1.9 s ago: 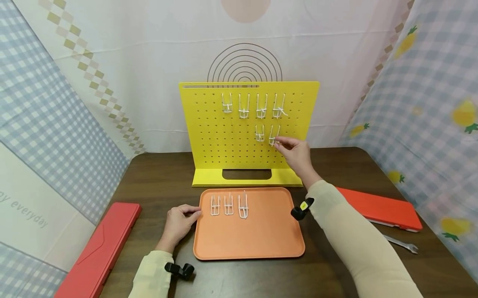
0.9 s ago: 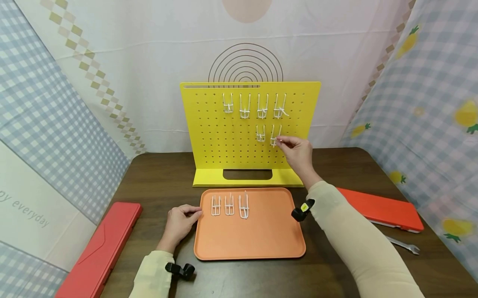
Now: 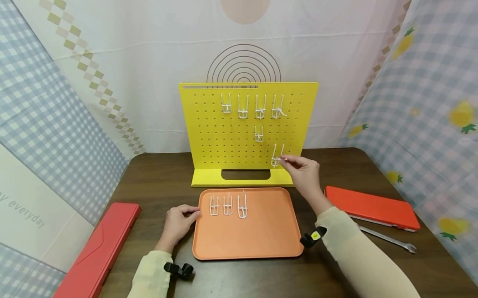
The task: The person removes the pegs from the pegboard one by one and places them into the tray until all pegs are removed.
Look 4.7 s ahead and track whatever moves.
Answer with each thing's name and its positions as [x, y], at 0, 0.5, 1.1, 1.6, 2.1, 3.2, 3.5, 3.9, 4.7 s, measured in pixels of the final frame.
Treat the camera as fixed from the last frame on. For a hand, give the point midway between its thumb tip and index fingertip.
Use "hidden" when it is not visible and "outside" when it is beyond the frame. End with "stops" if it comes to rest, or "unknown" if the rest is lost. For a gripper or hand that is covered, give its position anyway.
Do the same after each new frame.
white wire peg hook: [276, 157] [270, 181] [264, 202] [260, 207] [259, 207] stops
right hand: [283, 159] [277, 177] [268, 185] [261, 190] [262, 190] [259, 190] stops

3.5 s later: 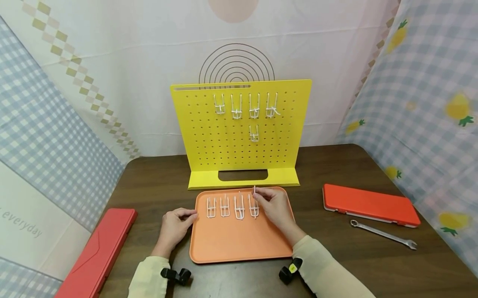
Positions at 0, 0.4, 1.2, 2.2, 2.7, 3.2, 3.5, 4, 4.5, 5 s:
white wire peg hook: [271, 108] [271, 108] [271, 108] [271, 108] [271, 108] [270, 108] [270, 108] [270, 109] [272, 108] [278, 133]
right hand: [255, 191] [255, 191] [255, 191] [281, 155] [281, 119] [276, 113] [276, 114] [276, 112] [279, 110] [288, 137]

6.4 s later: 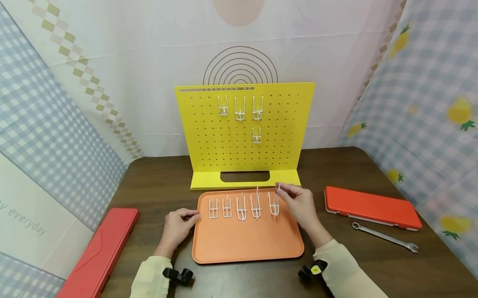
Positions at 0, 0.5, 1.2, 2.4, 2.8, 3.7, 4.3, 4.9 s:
right hand: [278, 187] [275, 189] [274, 191] [274, 194] [274, 194] [283, 160] [267, 122] [260, 114]

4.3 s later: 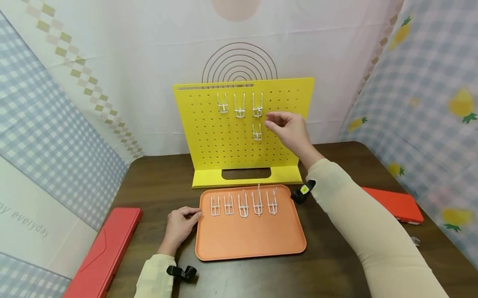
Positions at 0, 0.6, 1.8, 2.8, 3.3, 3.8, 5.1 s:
white wire peg hook: [257, 108] [257, 108] [258, 108] [258, 107] [257, 107] [258, 120] [227, 217]
right hand: [267, 119] [260, 111] [260, 110] [260, 109] [259, 109] [262, 122] [228, 205]

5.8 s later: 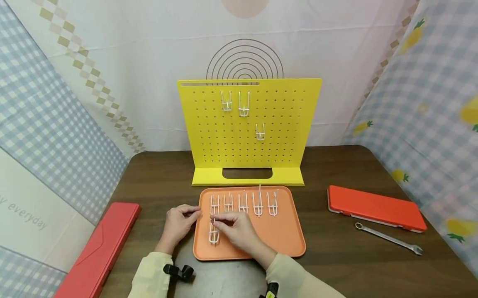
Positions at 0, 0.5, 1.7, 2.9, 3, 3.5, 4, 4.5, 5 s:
right hand: [213, 220] [213, 224] [213, 224] [254, 134] [254, 126] [246, 112] stops

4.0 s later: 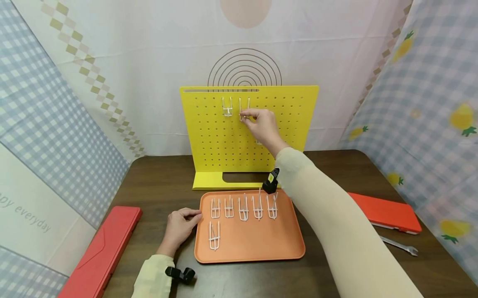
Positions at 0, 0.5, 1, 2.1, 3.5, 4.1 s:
white wire peg hook: [244, 113] [244, 112] [244, 112] [252, 130] [242, 209] [231, 228]
right hand: [242, 117] [243, 116] [244, 115] [256, 130] [243, 200] [230, 220]

